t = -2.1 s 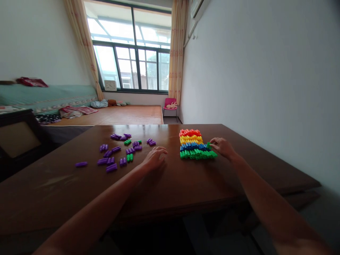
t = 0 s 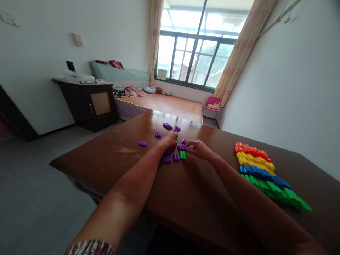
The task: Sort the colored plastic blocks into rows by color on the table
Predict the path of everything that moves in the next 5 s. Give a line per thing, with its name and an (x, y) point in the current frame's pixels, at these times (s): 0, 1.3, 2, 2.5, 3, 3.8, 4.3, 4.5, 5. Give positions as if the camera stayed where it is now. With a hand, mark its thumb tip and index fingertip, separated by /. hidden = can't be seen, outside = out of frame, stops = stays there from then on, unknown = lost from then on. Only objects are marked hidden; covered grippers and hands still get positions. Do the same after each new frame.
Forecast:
green block: (176, 140) (211, 168) (223, 166) (259, 176) hidden hidden hidden hidden hidden
green block: (182, 154) (220, 175) (224, 177) (224, 177) (224, 175) (250, 174) (245, 172) (243, 167) (243, 174)
left hand: (176, 142)/(178, 138) (207, 168)/(213, 167) (221, 170)/(228, 166) (259, 182)/(262, 173) (218, 178)/(220, 170) (250, 182)/(248, 171) (242, 176)/(242, 171) (240, 173)/(236, 168) (240, 181)/(238, 172)
right hand: (189, 149)/(185, 146) (225, 177)/(222, 171) (270, 185)/(263, 176) (291, 180)/(281, 171) (295, 180)/(284, 171) (300, 183)/(288, 175) (302, 184)/(291, 176) (303, 184)/(291, 176) (310, 185)/(298, 177)

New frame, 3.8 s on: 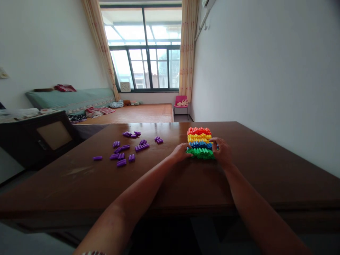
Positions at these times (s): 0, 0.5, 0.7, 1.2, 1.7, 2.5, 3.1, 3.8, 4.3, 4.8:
purple block: hidden hidden hidden hidden hidden hidden hidden (157, 147) (156, 145) (211, 129)
purple block: (159, 140) (159, 140) (159, 140) (159, 140) (159, 140) (158, 140) (163, 149) (170, 153) (168, 151) (167, 150)
purple block: (122, 163) (122, 163) (122, 163) (122, 163) (122, 163) (120, 162) (143, 158) (153, 158) (139, 162) (139, 162)
left hand: (193, 156)/(191, 149) (187, 154)/(188, 151) (186, 153)/(184, 150) (187, 159)/(186, 153) (177, 157)/(177, 154) (128, 167)/(126, 152) (149, 163)/(150, 151) (155, 160)/(158, 153) (142, 149)/(146, 147) (144, 148)/(146, 147)
right hand: (215, 144)/(209, 141) (216, 144)/(211, 141) (217, 143)/(211, 141) (220, 143)/(216, 140) (219, 144)/(214, 141) (154, 140)/(157, 137) (162, 148)/(159, 148) (170, 151)/(168, 150) (159, 148)/(155, 146) (210, 130)/(214, 130)

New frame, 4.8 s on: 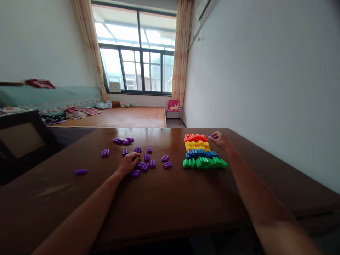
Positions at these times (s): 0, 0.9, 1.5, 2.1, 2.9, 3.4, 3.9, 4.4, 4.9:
purple block: (210, 137) (222, 152) stops
purple block: (149, 150) (149, 150) (149, 150) (139, 151) (138, 153) (200, 134) (236, 147) (228, 151) (228, 152)
left hand: (139, 158)/(141, 156) (141, 158)/(144, 158) (136, 158)/(141, 155) (132, 159)/(137, 152) (129, 158)/(134, 153) (130, 159)/(135, 156) stops
right hand: (208, 138)/(212, 138) (181, 147)/(178, 146) (151, 150)/(146, 149) (140, 151)/(136, 146) (136, 159)/(136, 153) (200, 137)/(200, 135) (233, 145)/(236, 143) (233, 147)/(234, 146) (173, 155)/(172, 153)

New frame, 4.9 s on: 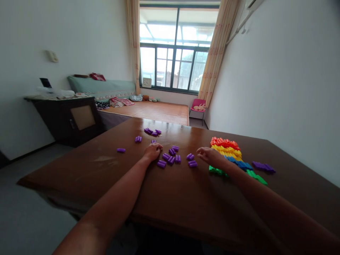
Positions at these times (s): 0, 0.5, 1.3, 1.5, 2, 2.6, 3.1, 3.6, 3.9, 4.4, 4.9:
purple block: (190, 157) (186, 153) (275, 152) (285, 168) (277, 172) (279, 170) (272, 166) (272, 166) hidden hidden hidden
purple block: (192, 164) (192, 164) (192, 164) (192, 164) (192, 164) (192, 164) (192, 164) (190, 162) (247, 148) (263, 170) (261, 172)
left hand: (159, 148)/(162, 148) (159, 149)/(162, 149) (158, 149)/(162, 149) (158, 149)/(162, 149) (158, 149)/(162, 149) (159, 148)/(161, 148) (158, 148)/(161, 148) (159, 149)/(162, 149) (160, 148)/(163, 149) (158, 147)/(162, 145) (136, 140)/(133, 138)
right hand: (200, 154)/(198, 152) (185, 155)/(183, 152) (272, 155)/(276, 155) (280, 166)/(285, 166) (277, 172)/(276, 169) (285, 167)/(287, 164) (276, 162)/(274, 161) (196, 166)/(187, 162) (245, 154)/(242, 148) (265, 164)/(267, 164) (183, 153)/(180, 149)

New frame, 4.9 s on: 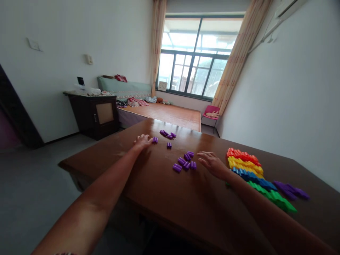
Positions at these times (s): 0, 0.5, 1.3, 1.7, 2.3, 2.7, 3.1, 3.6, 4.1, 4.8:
purple block: (155, 140) hidden hidden hidden (173, 150) (174, 150) (172, 150) (176, 141) (226, 152) (284, 171)
bunch of purple blocks: (168, 135) (165, 135) (176, 145) (186, 150) (190, 151) stops
purple block: hidden hidden hidden hidden (200, 163) (200, 167) (202, 167) (269, 160) (328, 194) (332, 196)
left hand: (153, 139)/(150, 137) (163, 145)/(164, 143) (170, 150)/(172, 148) (174, 158)/(179, 152) (177, 154)/(177, 149) (172, 154)/(176, 148) (170, 155)/(175, 148) (179, 146)/(179, 141) (229, 159)/(230, 151) (282, 179)/(284, 167)
right hand: (200, 160)/(197, 155) (164, 132)/(167, 129) (176, 148)/(172, 143) (185, 154)/(181, 148) (203, 168)/(200, 161) (201, 173)/(199, 164) (200, 171)/(199, 165) (263, 165)/(262, 159) (322, 187)/(325, 185) (287, 176)/(280, 167)

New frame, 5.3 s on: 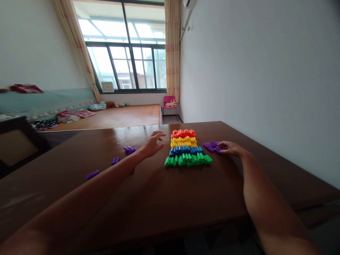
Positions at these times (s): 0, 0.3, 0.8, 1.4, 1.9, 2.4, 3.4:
purple block: hidden hidden hidden (135, 160) (140, 162) (142, 163) (184, 136)
purple block: hidden hidden hidden (113, 163) (111, 162) (118, 157) (147, 148)
left hand: (164, 145)/(166, 137) (113, 153)/(116, 149) (112, 168)/(120, 162) (113, 167)/(117, 162) (112, 165)/(113, 161) (118, 162)/(122, 157) (146, 154)/(150, 145)
right hand: (219, 152)/(219, 148) (221, 140)/(222, 140) (140, 159)/(135, 158) (132, 161)/(130, 158) (143, 158)/(143, 153) (147, 163)/(146, 163) (182, 141)/(183, 136)

